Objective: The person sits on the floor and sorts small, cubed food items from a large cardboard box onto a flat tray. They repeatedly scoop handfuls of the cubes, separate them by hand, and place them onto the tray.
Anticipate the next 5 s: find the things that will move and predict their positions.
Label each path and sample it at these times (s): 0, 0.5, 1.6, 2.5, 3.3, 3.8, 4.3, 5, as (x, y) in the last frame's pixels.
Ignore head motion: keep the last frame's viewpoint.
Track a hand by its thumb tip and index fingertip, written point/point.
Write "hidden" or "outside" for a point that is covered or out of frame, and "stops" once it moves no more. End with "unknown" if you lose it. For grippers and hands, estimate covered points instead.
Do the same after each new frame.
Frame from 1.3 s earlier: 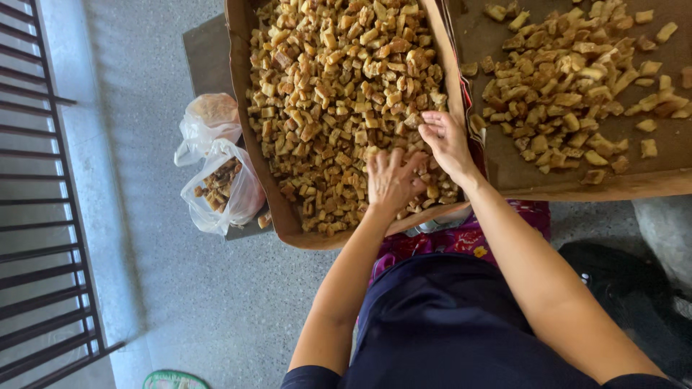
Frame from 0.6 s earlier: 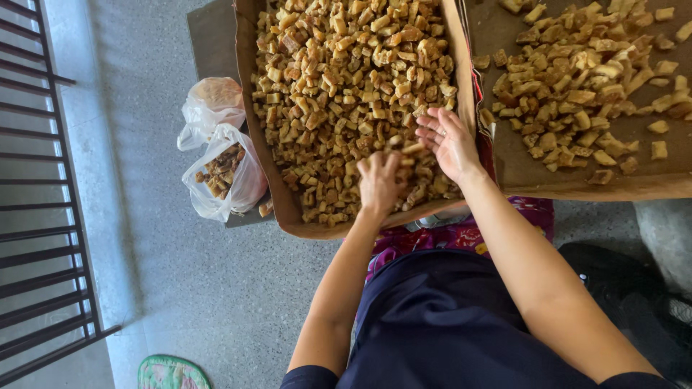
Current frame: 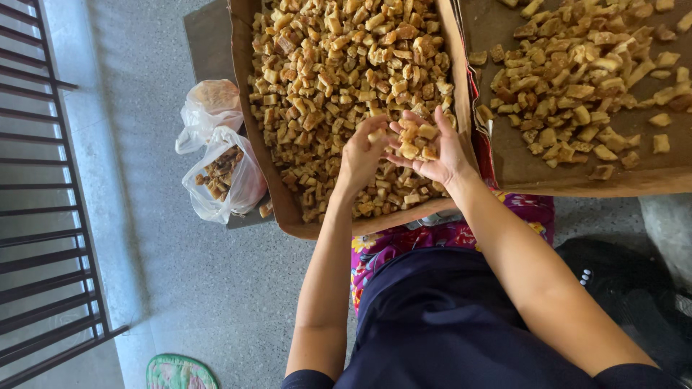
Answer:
handful of golden fried food cubes: (415, 140) (418, 131) (420, 142) (441, 117) (422, 131) (419, 144) (422, 139) (418, 147)
left hand: (386, 135)/(386, 113) (424, 154)/(425, 144) (401, 137)/(401, 140) (378, 152)/(383, 158) (384, 149)/(376, 130) (395, 127)/(400, 116) (404, 141)/(400, 127) (409, 134)/(403, 121)
right hand: (443, 107)/(405, 112) (450, 107)/(404, 115) (444, 108)/(405, 114) (464, 84)/(433, 85) (444, 102)/(414, 100) (445, 108)/(409, 113) (439, 109)/(403, 112) (433, 120)/(402, 126)

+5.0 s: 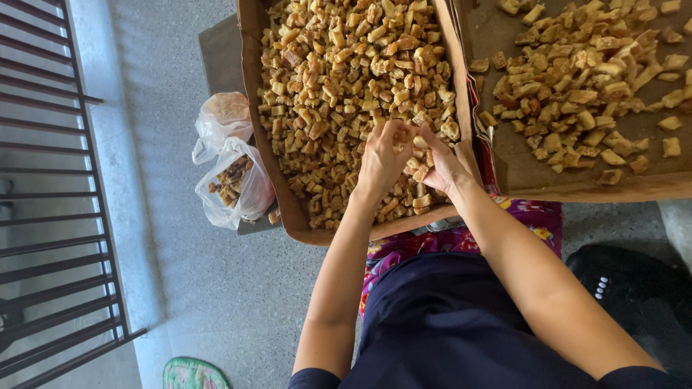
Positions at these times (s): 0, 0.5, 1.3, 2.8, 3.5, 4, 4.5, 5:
left hand: (408, 141)/(402, 129) (392, 137)/(398, 126) (369, 148)/(372, 136) (415, 140)/(412, 131) (388, 141)/(393, 130) (386, 141)/(385, 133) (357, 132)/(334, 114) (387, 186)/(366, 171)
right hand: (430, 128)/(401, 134) (424, 127)/(407, 133) (431, 119)/(415, 122) (443, 118)/(415, 121) (439, 117)/(410, 117) (429, 124)/(410, 123) (443, 115)/(427, 115) (454, 113)/(428, 116)

